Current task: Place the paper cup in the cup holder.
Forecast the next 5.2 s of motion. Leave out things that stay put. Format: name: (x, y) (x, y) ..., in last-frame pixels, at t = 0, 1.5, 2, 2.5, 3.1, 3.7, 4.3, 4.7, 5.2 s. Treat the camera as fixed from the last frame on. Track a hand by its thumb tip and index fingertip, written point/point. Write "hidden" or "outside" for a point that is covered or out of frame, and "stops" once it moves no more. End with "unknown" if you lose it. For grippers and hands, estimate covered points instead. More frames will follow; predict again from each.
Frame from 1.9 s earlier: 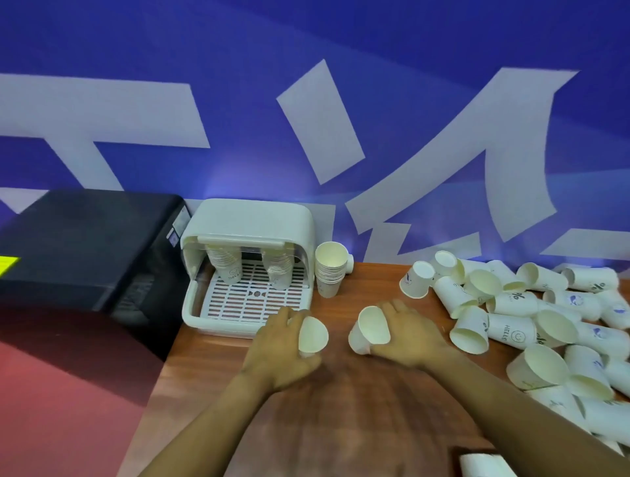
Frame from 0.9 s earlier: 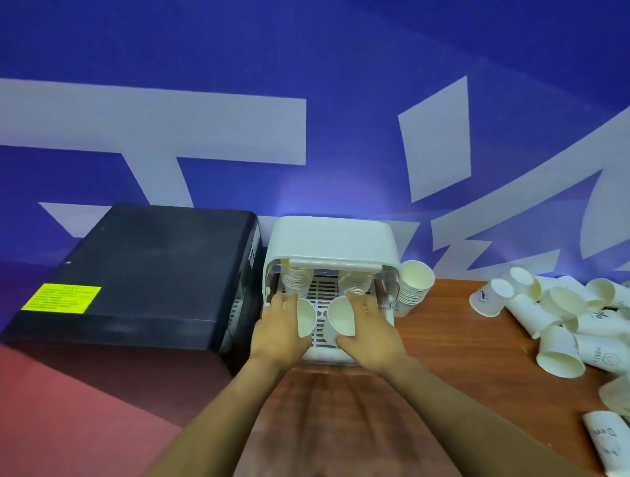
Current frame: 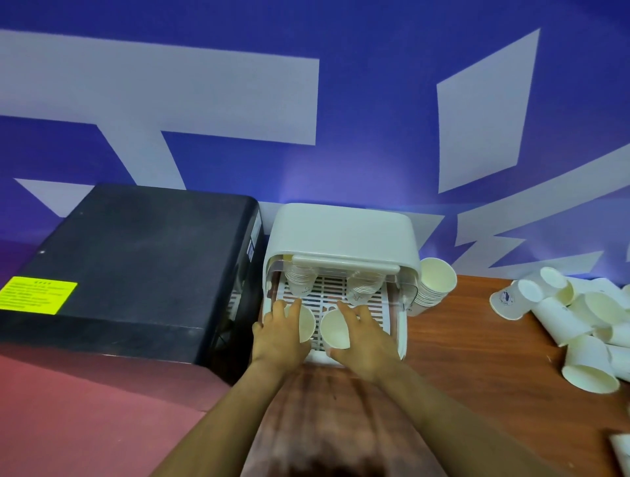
white HELLO paper cup: hidden outside outside outside outside outside (293, 403) (295, 346) (298, 318)
white paper cup: hidden outside outside outside outside outside (369, 441) (347, 349) (341, 317)
left hand: (311, 335)/(296, 294) outside/(607, 471) outside outside outside outside/(453, 426) (311, 427)/(296, 366) (310, 366)/(284, 306) (312, 333)/(285, 283)
right hand: (325, 346)/(339, 297) outside outside outside outside outside/(584, 474) (396, 434)/(388, 430) (367, 362)/(364, 356) (352, 336)/(352, 334)

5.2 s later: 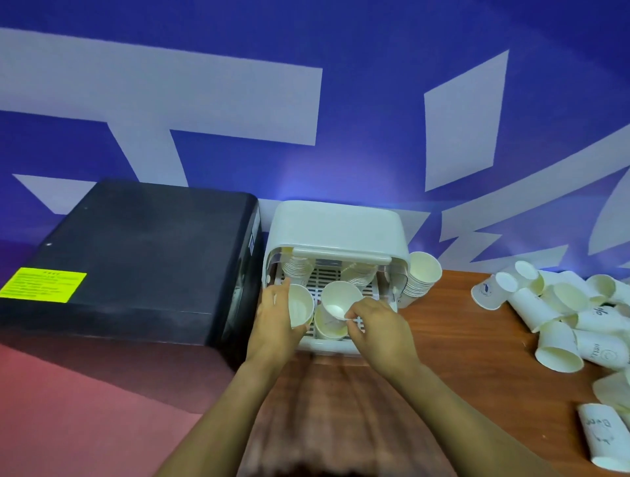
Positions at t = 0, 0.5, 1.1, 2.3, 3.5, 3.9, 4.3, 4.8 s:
white HELLO paper cup: (298, 306) (294, 300) (295, 305) (285, 302) stops
white paper cup: (339, 304) (326, 307) (327, 315) (318, 317) stops
white paper cup with animal drawing: (605, 436) (605, 436) (605, 436) (605, 436) (609, 436) (574, 429) (566, 404) (547, 413)
white paper cup with black print: (615, 389) (615, 389) (615, 389) (615, 389) (619, 384) (606, 382) (614, 382) (579, 389)
left hand: (311, 320)/(285, 274) (301, 317)/(283, 274) (302, 325)/(283, 280) (399, 392)/(399, 369) (607, 449)/outside (569, 434)/(605, 420) (598, 433)/(572, 374) (599, 432)/(537, 374)
right hand: (349, 321)/(349, 319) (336, 321)/(333, 317) (332, 327)/(328, 324) (452, 389)/(444, 376) outside outside/(629, 356) outside (610, 406)/(600, 357)

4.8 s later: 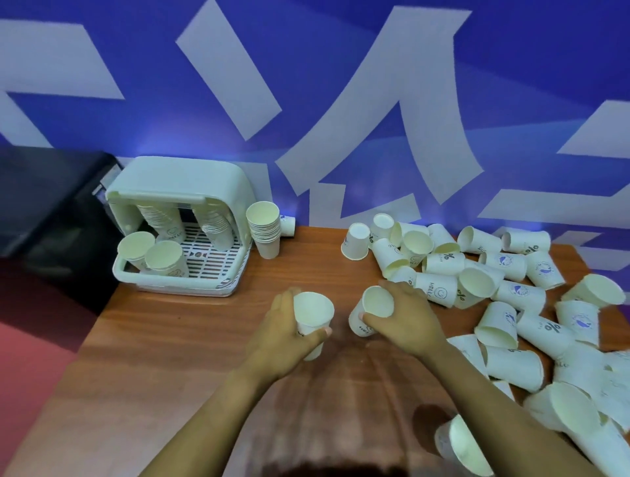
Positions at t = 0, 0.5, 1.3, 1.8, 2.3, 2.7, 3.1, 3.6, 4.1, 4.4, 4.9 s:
white paper cup with animal drawing: (312, 322) (192, 313) (108, 261) (112, 230) (118, 224) (144, 246) (137, 247) stops
white paper cup with black print: (371, 311) (273, 298) (179, 264) (160, 244) (157, 247) (167, 259) stops
white paper cup with blue logo: (502, 391) (502, 391) (502, 391) (502, 391) (502, 391) (502, 391) (502, 391) (502, 391) (502, 391) (502, 391) (485, 394)
left hand: (329, 327)/(303, 288) (195, 323)/(183, 288) (100, 257)/(99, 229) (117, 232)/(96, 201) (126, 229)/(111, 204) (147, 256)/(137, 228) (133, 269)/(130, 233) (173, 337)/(182, 323) (347, 377)/(350, 348) (482, 455)/(473, 382) (486, 475)/(476, 406)
right hand: (363, 314)/(379, 278) (246, 303)/(275, 263) (147, 265)/(184, 228) (133, 248)/(156, 213) (132, 248)/(154, 219) (143, 264)/(168, 232) (159, 273)/(173, 246) (222, 333)/(227, 322) (408, 362)/(404, 342) (498, 389)/(498, 359) (477, 412)/(490, 369)

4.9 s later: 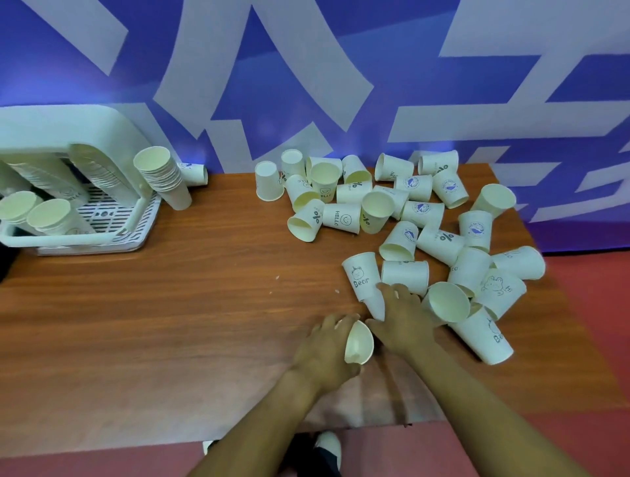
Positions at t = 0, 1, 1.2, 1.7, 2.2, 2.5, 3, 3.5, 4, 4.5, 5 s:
white paper cup: (358, 342) (150, 277) (59, 274) outside outside outside outside (18, 207) stops
white paper cup with blue logo: (375, 303) (255, 283) (172, 273) (103, 256) (98, 234) (51, 214) (19, 192) (50, 210) (58, 215) stops
left hand: (360, 366)/(359, 312) (151, 286)/(138, 235) (50, 282)/(45, 236) outside outside outside outside (16, 213)/(2, 185) (3, 217)/outside (50, 248)/(61, 215) (171, 239)/(174, 210)
right hand: (364, 318)/(380, 280) (238, 283)/(263, 258) (150, 272)/(177, 251) (72, 264)/(109, 203) (78, 247)/(92, 199) (9, 223)/(55, 186) outside/(11, 159) (20, 216)/(51, 179) (33, 226)/(56, 194) (88, 249)/(111, 222) (214, 241)/(226, 215)

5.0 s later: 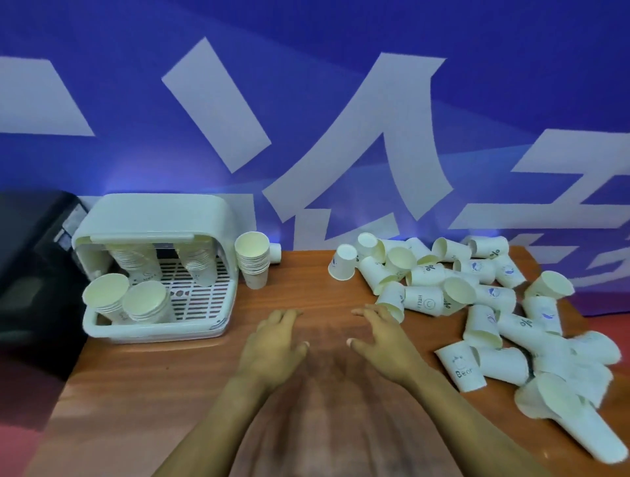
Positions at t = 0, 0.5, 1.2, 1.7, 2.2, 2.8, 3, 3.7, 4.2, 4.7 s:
white paper cup with percent sign: (391, 301) (391, 301) (393, 300) (394, 300) (366, 292) (306, 323) (251, 327) (123, 333) (92, 300) (76, 274)
white HELLO smiley paper cup: (424, 300) (424, 300) (419, 298) (421, 298) (412, 288) (369, 300) (317, 303) (183, 319) (170, 301) (131, 280)
left hand: (308, 338)/(302, 304) (383, 328)/(366, 300) (405, 301)/(375, 295) (406, 303)/(380, 295) (381, 296)/(350, 277) (319, 320)/(298, 289) (261, 325)/(246, 290) (126, 330)/(119, 293) (93, 296)/(85, 262) (84, 276)/(64, 242)
right hand: (348, 339)/(350, 308) (421, 331)/(418, 303) (430, 304)/(423, 274) (434, 302)/(424, 276) (419, 301)/(417, 265) (373, 314)/(386, 279) (316, 318)/(335, 280) (163, 330)/(189, 280) (143, 305)/(171, 265) (112, 296)/(135, 244)

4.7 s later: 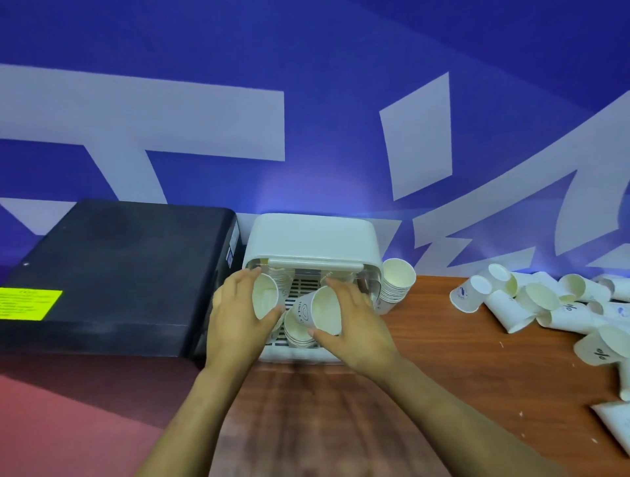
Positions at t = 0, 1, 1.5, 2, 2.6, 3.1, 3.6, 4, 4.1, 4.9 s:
white HELLO smiley paper cup: (318, 310) (302, 323) stops
white Bear paper cup: (614, 423) (614, 423) (614, 423) (614, 423) (614, 423) (624, 428) (623, 416) (615, 409) (603, 407) (459, 386)
white paper cup with percent sign: outside outside outside outside outside outside outside outside outside (536, 403)
left hand: (280, 304)/(259, 267) (283, 329)/(271, 288) (384, 369)/(384, 339) (540, 423)/(532, 390) outside (621, 420)/outside outside/(622, 383) outside/(615, 378) outside/(605, 380) (483, 392)/(461, 349)
right hand: (310, 328)/(324, 274) (312, 342)/(323, 297) (449, 405)/(451, 391) (620, 446)/(611, 429) outside outside outside outside outside (528, 403)/(530, 357)

